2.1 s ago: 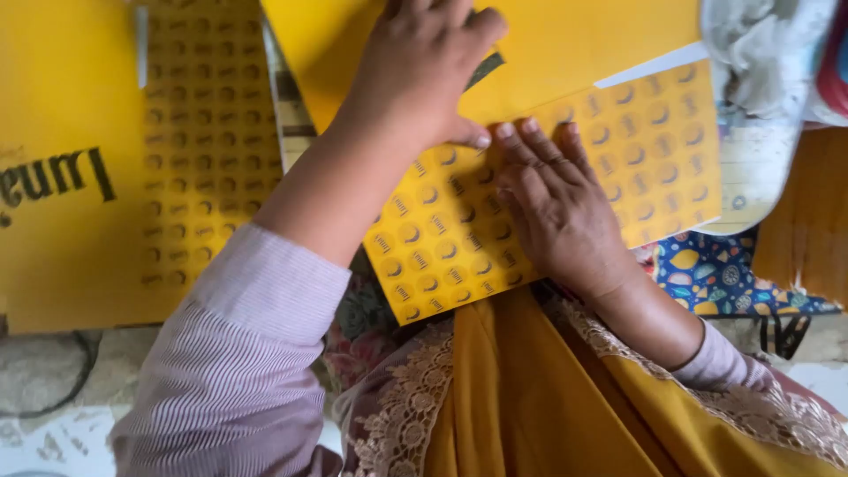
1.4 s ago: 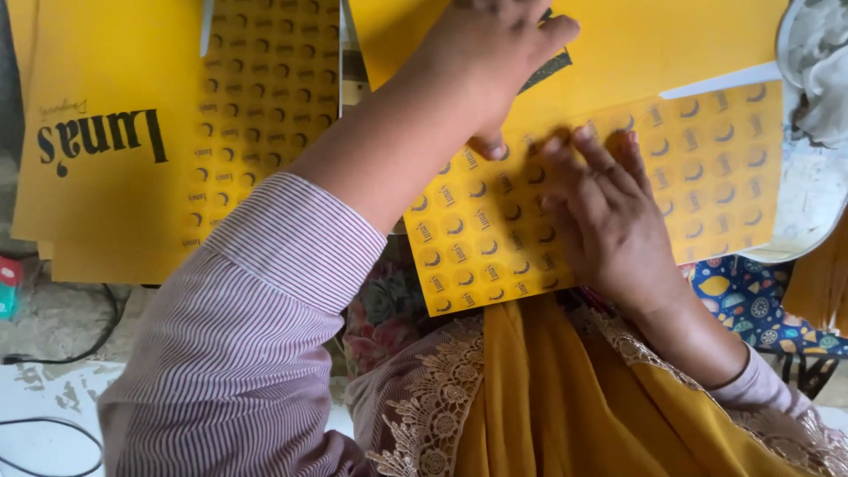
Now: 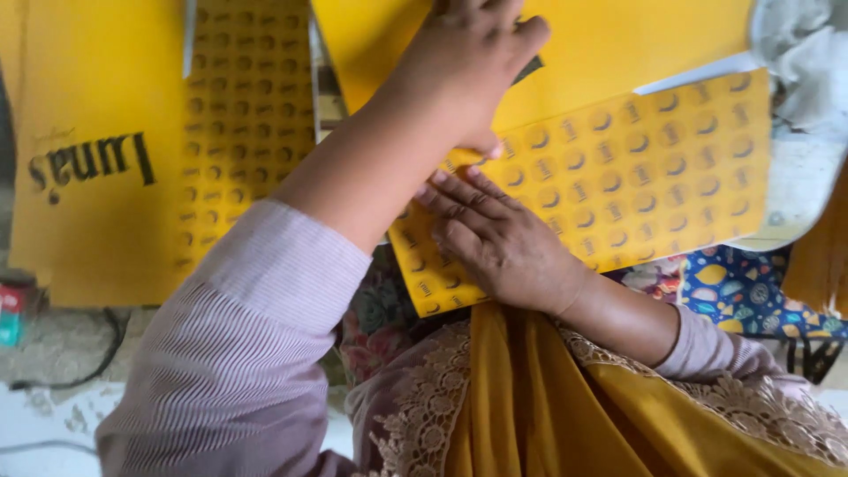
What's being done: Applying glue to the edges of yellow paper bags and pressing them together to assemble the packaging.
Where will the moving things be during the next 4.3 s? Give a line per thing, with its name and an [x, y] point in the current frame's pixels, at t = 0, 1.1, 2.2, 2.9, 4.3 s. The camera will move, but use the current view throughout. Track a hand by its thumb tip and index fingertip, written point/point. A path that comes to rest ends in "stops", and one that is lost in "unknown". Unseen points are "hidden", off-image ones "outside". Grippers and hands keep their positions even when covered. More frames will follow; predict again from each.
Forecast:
yellow Luna's paper bag: [556, 106] [568, 100] [560, 99] [564, 87] [553, 97]
left hand: [483, 140]/[520, 29] [478, 133]/[531, 22] stops
right hand: [447, 244]/[440, 220] [547, 190]/[555, 175] [628, 100]/[627, 101] [569, 116]/[561, 112] [703, 50]/[714, 50]

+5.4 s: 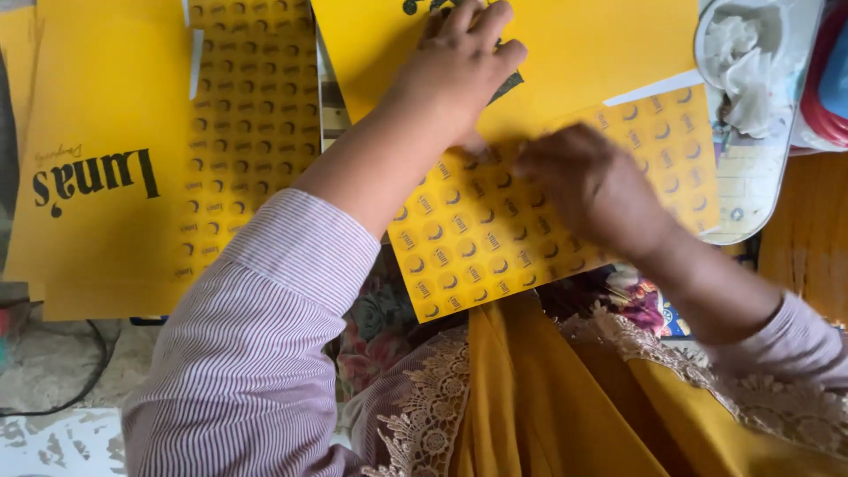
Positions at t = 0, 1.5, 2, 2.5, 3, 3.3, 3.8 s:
right hand: [535, 162]/[518, 165] [385, 268]/[384, 196] [429, 262]/[443, 184] [417, 263]/[436, 178] [459, 281]/[455, 214] [490, 213]/[504, 138] [488, 218]/[511, 136]

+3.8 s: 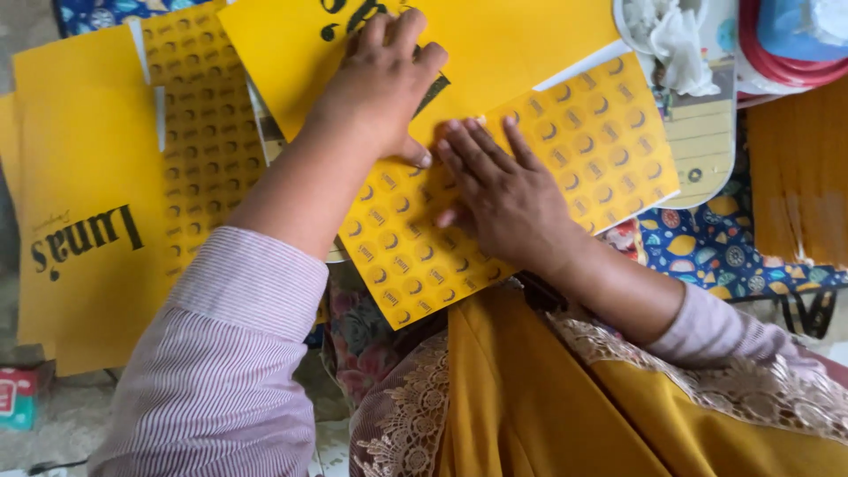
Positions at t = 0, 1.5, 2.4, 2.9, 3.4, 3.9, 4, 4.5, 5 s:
right hand: [435, 220]/[443, 136] [466, 200]/[466, 131] [512, 155]/[506, 113] [449, 186]/[441, 152] [480, 181]/[475, 147] [504, 160]/[493, 112] [457, 194]/[443, 146] [448, 191]/[436, 159] [449, 186]/[436, 161]

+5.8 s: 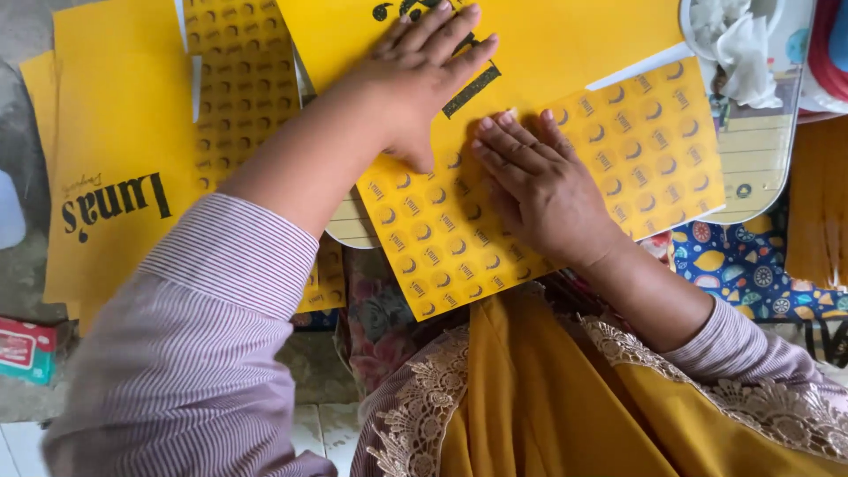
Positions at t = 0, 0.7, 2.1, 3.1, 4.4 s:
yellow Luna's paper bag: [517, 99] [516, 106] [519, 106] [502, 105] [511, 122]
left hand: [404, 162]/[490, 34] [407, 170]/[517, 41] [420, 169]/[524, 35] [389, 204]/[341, 119] [394, 212]/[311, 136]
right hand: [488, 186]/[476, 137] [486, 193]/[464, 157] [570, 135]/[561, 112] [475, 181]/[456, 162] [589, 147]/[570, 121]

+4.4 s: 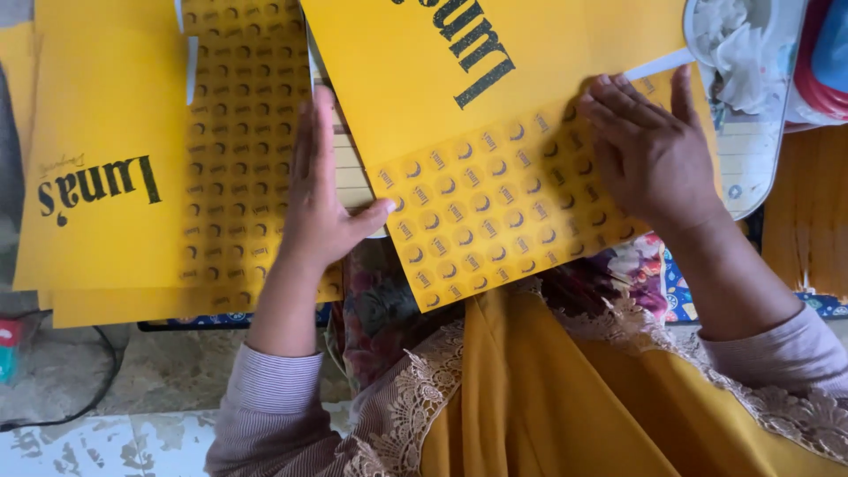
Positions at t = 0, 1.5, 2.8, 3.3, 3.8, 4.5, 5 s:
yellow Luna's paper bag: [530, 99] [540, 161] [550, 167] stops
small white tissue wad: hidden [606, 264] [647, 311] [642, 303] [631, 293] [628, 290] [621, 287]
left hand: [402, 192]/[320, 103] [461, 292]/[469, 250] [415, 313]/[412, 287] [418, 314]/[415, 281] [419, 295]/[423, 257] [433, 286]/[443, 240] [412, 298]/[449, 232]
right hand: [605, 130]/[587, 103] [643, 262]/[616, 251] [694, 314]/[662, 304] [688, 305]/[658, 293] [680, 295]/[647, 285] [674, 294]/[645, 281] [662, 289]/[635, 277]

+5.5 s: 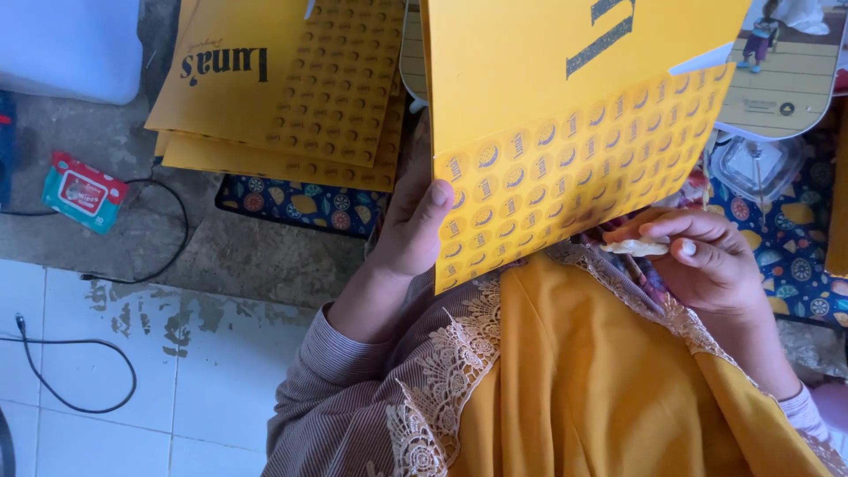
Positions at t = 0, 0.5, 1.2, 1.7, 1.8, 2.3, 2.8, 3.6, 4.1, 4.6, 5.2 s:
yellow Luna's paper bag: [576, 93] [575, 86] [587, 90] [593, 92] [589, 93] [582, 88] [569, 93] [582, 103] [591, 107] [596, 107] [586, 106]
small white tissue wad: [636, 246] [630, 244] [620, 246] [618, 245] [617, 246] [617, 244] [609, 242] [603, 241] stops
left hand: [441, 193]/[473, 155] [443, 188]/[462, 135] [437, 193]/[458, 160] [437, 180]/[435, 121] [438, 174]/[402, 102] [435, 155]/[398, 91] [441, 156]/[403, 115] [431, 165]/[409, 126] [434, 165]/[420, 135] [436, 164]/[427, 148] [417, 146]/[422, 148]
right hand: [682, 252]/[656, 235] [673, 251]/[649, 232] [662, 250]/[634, 234] [659, 249]/[631, 233] [658, 250]/[629, 233] [658, 248]/[631, 233] [643, 245]/[615, 232] [635, 246]/[610, 232] [634, 242]/[609, 230] [635, 240]/[612, 229] [635, 247]/[609, 232]

